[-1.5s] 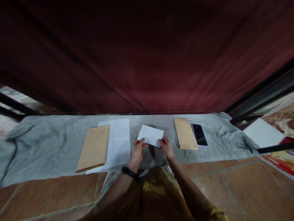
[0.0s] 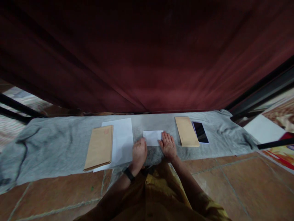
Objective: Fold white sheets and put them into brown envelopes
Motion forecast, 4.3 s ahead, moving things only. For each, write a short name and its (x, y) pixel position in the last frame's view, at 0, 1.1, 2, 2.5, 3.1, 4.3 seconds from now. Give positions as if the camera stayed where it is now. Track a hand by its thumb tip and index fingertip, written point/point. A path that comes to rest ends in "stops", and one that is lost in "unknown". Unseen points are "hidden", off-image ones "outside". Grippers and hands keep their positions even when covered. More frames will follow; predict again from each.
left hand: (146, 143)/(147, 140) (154, 155)/(150, 143) (151, 156)/(148, 145) (152, 151)/(150, 141) (147, 147)/(149, 140) (146, 144)/(145, 144)
right hand: (160, 141)/(162, 133) (161, 141)/(163, 133) (155, 150)/(155, 140) (158, 152)/(160, 141) (159, 151)/(160, 141) (157, 140)/(156, 141)

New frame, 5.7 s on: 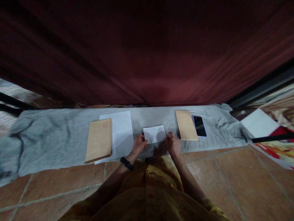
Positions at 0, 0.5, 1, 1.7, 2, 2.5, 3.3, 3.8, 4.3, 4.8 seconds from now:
brown envelope: (100, 139) (100, 139) (100, 139) (100, 139) (100, 139) (100, 139) (99, 139) (83, 137) (119, 130) (124, 131)
left hand: (148, 141)/(146, 139) (147, 142)/(146, 139) (148, 141)/(146, 137) (145, 141)/(146, 139) (149, 137)/(150, 131) (151, 140)/(147, 130) (100, 147)/(88, 145) (75, 144)/(66, 148) (126, 137)/(123, 140) (138, 147)/(134, 132)
right hand: (168, 137)/(167, 134) (149, 139)/(147, 132) (159, 137)/(160, 129) (152, 139)/(149, 132) (152, 140)/(149, 132) (158, 140)/(157, 132) (160, 140)/(161, 131) stops

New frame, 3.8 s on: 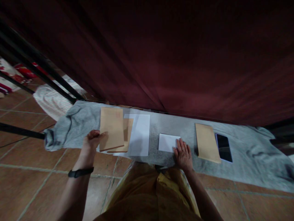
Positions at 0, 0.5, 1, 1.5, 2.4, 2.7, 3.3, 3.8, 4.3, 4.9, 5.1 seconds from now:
folded white sheet: (169, 143) (169, 143) (169, 142) (169, 142) (177, 144) stops
brown envelope: (112, 128) (140, 130) (143, 132) stops
left hand: (105, 132)/(99, 134) (144, 137)/(141, 140) (153, 150)/(152, 134) (151, 145)/(153, 129) (173, 162)/(175, 149) (170, 161)/(170, 148) (167, 154)/(170, 147) (174, 147)/(173, 137) (172, 147)/(171, 137) (170, 154)/(174, 149) (165, 151)/(172, 147)
right hand: (175, 150)/(178, 141) (175, 149)/(178, 140) (175, 149)/(178, 140) (178, 145)/(181, 140) (189, 148)/(189, 150) (189, 148)/(188, 148) (171, 153)/(174, 145) (176, 155)/(180, 147) (181, 160)/(187, 151) (174, 157)/(176, 148) (174, 157)/(176, 148)

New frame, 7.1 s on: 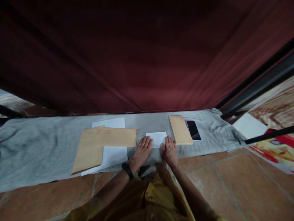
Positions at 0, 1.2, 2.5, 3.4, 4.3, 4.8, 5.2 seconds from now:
brown envelope: (118, 137) (116, 136) (140, 143) (143, 144) (144, 154) (146, 157) (141, 154)
left hand: (146, 148)/(152, 141) (128, 141)/(129, 130) (143, 152)/(147, 133) (143, 156)/(146, 135) (146, 165)/(158, 150) (147, 170)/(158, 152) (138, 163)/(148, 146)
right hand: (164, 145)/(165, 138) (165, 149)/(168, 140) (154, 143)/(150, 140) (161, 144)/(161, 138) unknown

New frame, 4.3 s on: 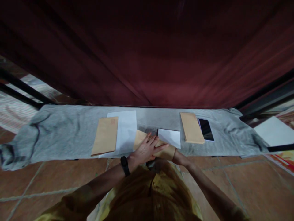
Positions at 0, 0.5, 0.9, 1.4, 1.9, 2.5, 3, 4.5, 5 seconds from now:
folded white sheet: (169, 138) (169, 138) (169, 138) (169, 138) (171, 137) (178, 137) (177, 141) (175, 142) (179, 141)
brown envelope: (154, 146) (157, 150) (151, 146) (142, 138) (137, 139) (138, 137) (138, 135) (147, 135) (149, 135)
left hand: (155, 157)/(168, 144) (156, 161)/(168, 146) (148, 153)/(159, 140) (141, 146)/(146, 128) (134, 147)/(140, 129) (135, 146)/(141, 128) (136, 143)/(141, 126) (144, 143)/(150, 126) (145, 142)/(152, 126)

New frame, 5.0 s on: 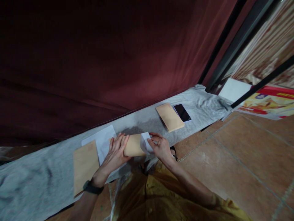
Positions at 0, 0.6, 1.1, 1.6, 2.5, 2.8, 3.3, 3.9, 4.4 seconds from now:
brown envelope: (129, 145) (133, 143) (134, 144) (137, 133) (140, 132) stops
left hand: (129, 154)/(128, 136) (133, 152)/(133, 134) (133, 153)/(134, 133) (134, 148)/(124, 140) (140, 150)/(135, 142) (138, 150)/(134, 143) (135, 153)/(142, 145) (140, 153)/(142, 147) (139, 149)/(141, 147)
right hand: (148, 140)/(145, 142) (149, 141)/(145, 143) (152, 142)/(153, 133) (152, 136)/(152, 137) (154, 144)/(154, 146) (149, 146)/(145, 141) (149, 146)/(145, 142) (151, 146)/(145, 144) (150, 144)/(148, 144)

